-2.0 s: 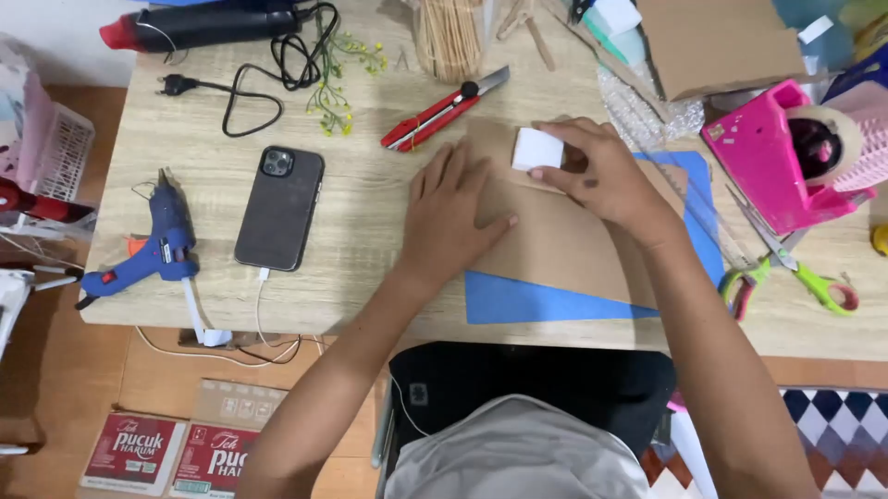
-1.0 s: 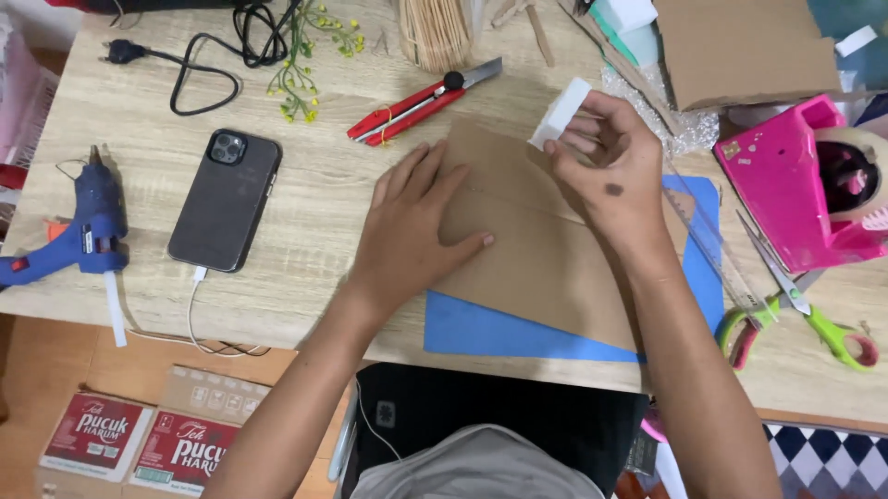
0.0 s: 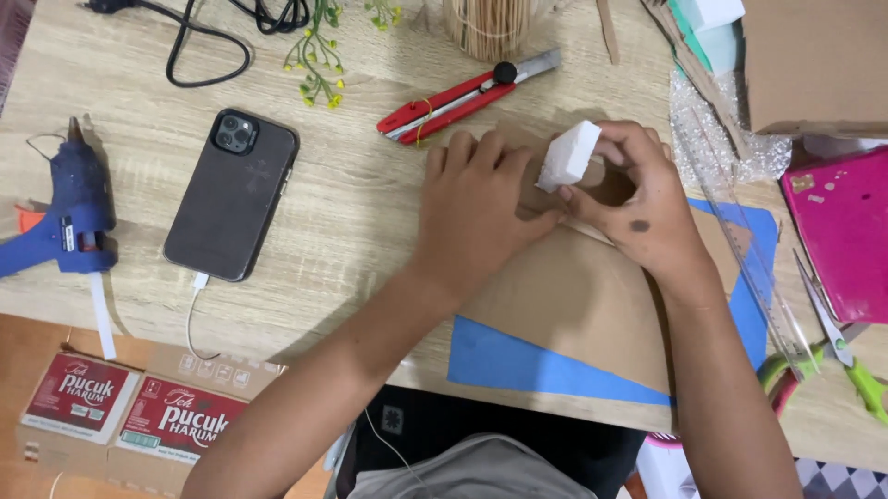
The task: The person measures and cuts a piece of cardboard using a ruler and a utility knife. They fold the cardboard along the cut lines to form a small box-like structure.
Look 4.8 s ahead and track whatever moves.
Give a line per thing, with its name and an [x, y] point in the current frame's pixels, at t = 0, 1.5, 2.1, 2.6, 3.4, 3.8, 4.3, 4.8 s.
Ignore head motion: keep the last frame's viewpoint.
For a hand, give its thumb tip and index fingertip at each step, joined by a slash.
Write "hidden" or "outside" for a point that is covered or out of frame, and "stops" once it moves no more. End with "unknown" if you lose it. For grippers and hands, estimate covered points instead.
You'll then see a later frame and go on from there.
red utility knife: [463, 100] [476, 92] [441, 260] [540, 234] [548, 200] [558, 193] [536, 236] [502, 262]
small white foam block: [569, 155] [556, 158] [561, 164] [568, 169] [566, 164] [561, 162] [562, 166] [574, 177]
left hand: [557, 216]/[524, 163] [486, 156]/[500, 117] [418, 308]/[430, 270] [542, 301]/[561, 268] [543, 259]/[565, 234] [541, 254]/[564, 239] [524, 303]/[546, 283] [486, 351]/[508, 318]
right hand: [565, 192]/[586, 135] [562, 156]/[571, 131] [579, 163]/[575, 145] [593, 171]/[589, 153] [581, 164]/[587, 153] [577, 159]/[580, 141] [580, 158]/[583, 146] [592, 171]/[593, 157]

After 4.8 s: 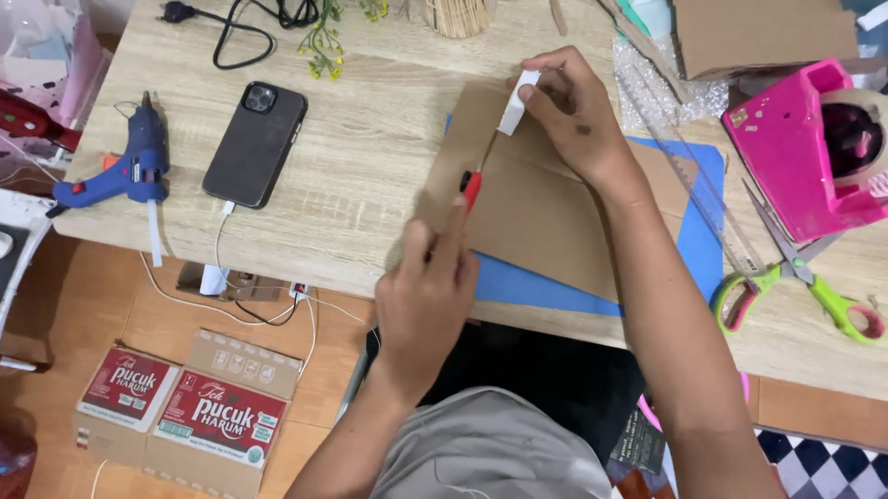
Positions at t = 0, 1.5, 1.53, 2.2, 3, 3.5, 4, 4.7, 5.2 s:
red utility knife: [472, 189] [418, 146] [419, 145] [399, 155] [410, 127] [415, 137] [410, 147] stops
clear plastic ruler: [694, 180] [694, 180] [694, 180] [694, 180] [678, 157] [555, 213] [500, 201] stops
small white foam block: [518, 101] [535, 19] [535, 19] outside outside stops
left hand: [451, 245]/[461, 202] [421, 171]/[402, 122] [423, 165]/[405, 116] [588, 0]/outside [415, 150]/[397, 104] [404, 163]/[391, 129] [491, 276]/[468, 245] [492, 276]/[475, 245] [488, 282]/[473, 253]
right hand: [524, 85]/[525, 76] outside outside outside [693, 173]/[700, 143] [571, 203]/[575, 129] [521, 144]/[516, 107] [526, 151]/[525, 102] [523, 148]/[523, 100]

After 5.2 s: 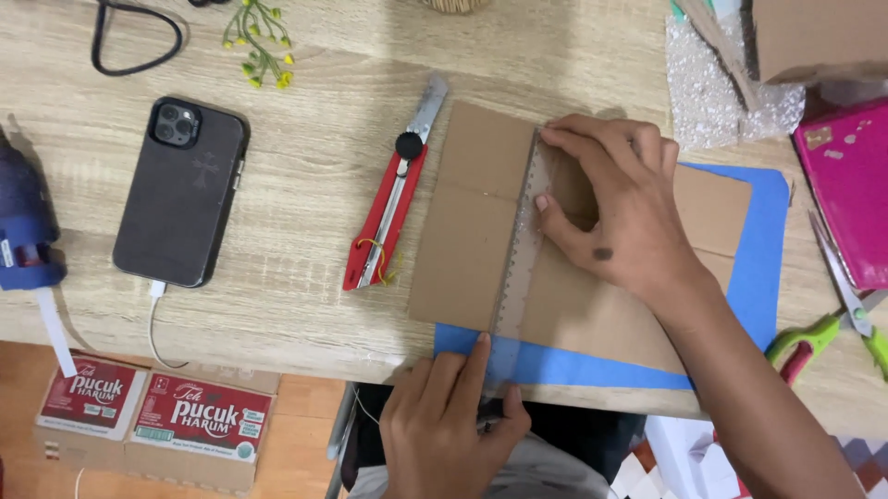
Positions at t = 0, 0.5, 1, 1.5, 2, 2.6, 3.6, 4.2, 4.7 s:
red utility knife: [395, 187] [395, 187] [395, 187] [395, 187] [395, 187] [395, 187] [395, 187] [404, 158] [485, 174]
clear plastic ruler: [518, 263] [521, 266] [516, 264] [517, 266] [514, 262] [513, 258] [514, 253] [502, 268] [505, 279]
left hand: [505, 380]/[485, 342] [509, 382]/[488, 345] [499, 386]/[483, 353] [500, 392]/[481, 356] [492, 391]/[492, 355] [497, 395]/[486, 343] [498, 400]/[487, 337] [427, 244]/[396, 206] [471, 232]/[474, 195]
right hand: [544, 198]/[546, 135] [546, 199]/[545, 138] [521, 300]/[537, 135] [516, 303]/[536, 143] [517, 304]/[538, 145] [513, 303]/[538, 146] [504, 300]/[537, 160] [516, 278]/[527, 186] [518, 302]/[541, 166]

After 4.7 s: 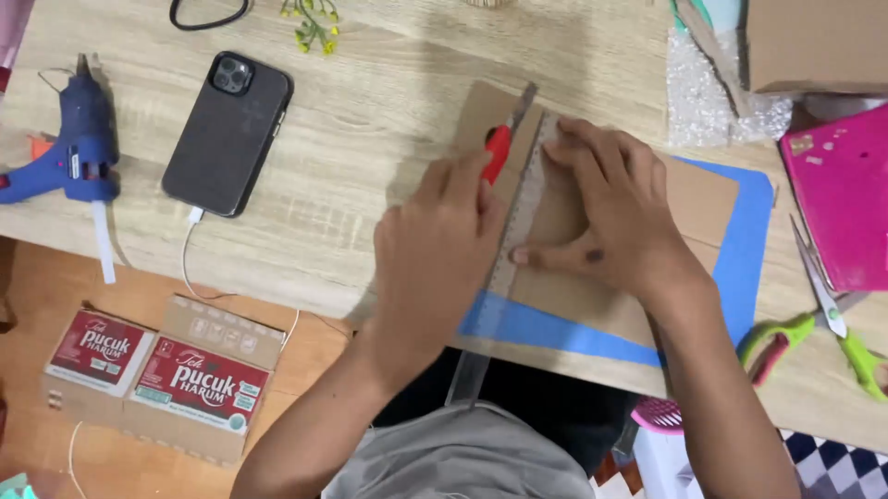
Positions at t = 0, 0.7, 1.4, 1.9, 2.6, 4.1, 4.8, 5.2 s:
red utility knife: [497, 150] [526, 177] [498, 255] [470, 320] [401, 332] [401, 105] [517, 163] [524, 158]
clear plastic ruler: [506, 256] [541, 169] [523, 205] [507, 246] [505, 265] [585, 251] [583, 269] [581, 274]
left hand: [480, 193]/[486, 159] [522, 225]/[524, 185] [487, 311]/[496, 283] [461, 383]/[464, 347] [375, 384]/[389, 337] [406, 136]/[395, 102] [507, 208]/[522, 159] [523, 213]/[541, 151]
right hand: [516, 267]/[547, 148] [532, 257]/[551, 153] [519, 257]/[545, 157] [513, 261]/[544, 166] [520, 265]/[545, 161] [558, 139]/[576, 110] [554, 145]/[573, 105] [555, 148]/[563, 107]

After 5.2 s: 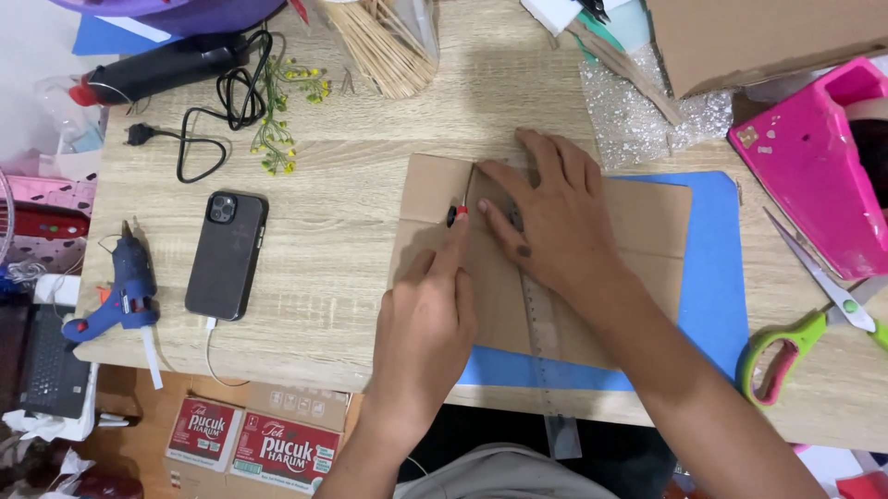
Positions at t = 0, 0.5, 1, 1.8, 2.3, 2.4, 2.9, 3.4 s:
red utility knife: [459, 219] [453, 252] [442, 300] [441, 342] [428, 403] [421, 406] [399, 342] [339, 203]
clear plastic ruler: [541, 316] [539, 319] [540, 320] [543, 319] [544, 321] [543, 321] [552, 322] [599, 314]
left hand: [455, 275]/[465, 214] [450, 309]/[462, 256] [434, 362]/[450, 299] [438, 404]/[442, 342] [423, 466]/[429, 407] [411, 473]/[419, 410] [401, 379]/[383, 323] [345, 240]/[325, 214]
right hand: [487, 204]/[486, 165] [484, 205]/[487, 168] [488, 206]/[487, 170] [490, 205]/[489, 171] [491, 207]/[490, 171] [490, 206]/[490, 170] [509, 193]/[510, 159] [539, 176]/[528, 150]

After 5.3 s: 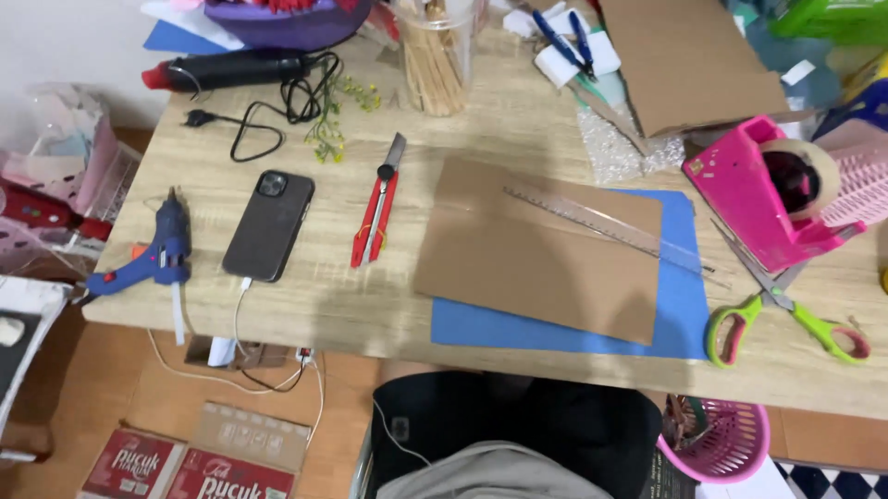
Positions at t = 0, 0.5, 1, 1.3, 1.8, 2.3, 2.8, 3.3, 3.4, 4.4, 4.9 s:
brown cardboard sheet: [541, 249] [541, 249] [541, 249] [541, 249] [537, 249] [533, 273] [532, 278] [523, 259] [523, 261] [512, 252] [573, 307]
clear plastic ruler: [610, 230] [610, 230] [610, 230] [610, 230] [610, 230] [640, 251] [675, 252] [675, 252] [675, 252] [675, 252] hidden
white wired earphones: hidden [461, 326] [242, 162] [253, 177] [229, 197] stops
left hand: [465, 464]/[482, 450] [435, 347]/[432, 364] [238, 151]/[225, 172] [248, 180]/[227, 175] [442, 242]/[443, 223] [484, 273]/[473, 238] [476, 264]/[445, 212] [487, 228]/[472, 223] [487, 225]/[472, 224] [491, 203]/[483, 200] [541, 326]/[539, 271]
right hand: [835, 452]/[830, 445] [475, 346]/[470, 326] [572, 362]/[568, 328] [598, 357]/[604, 324] [513, 313]/[521, 279] [539, 243]/[544, 224] [507, 200]/[525, 194] [495, 167]/[492, 169] [492, 172]/[490, 172] [503, 132]/[483, 142] [655, 386]/[678, 316]

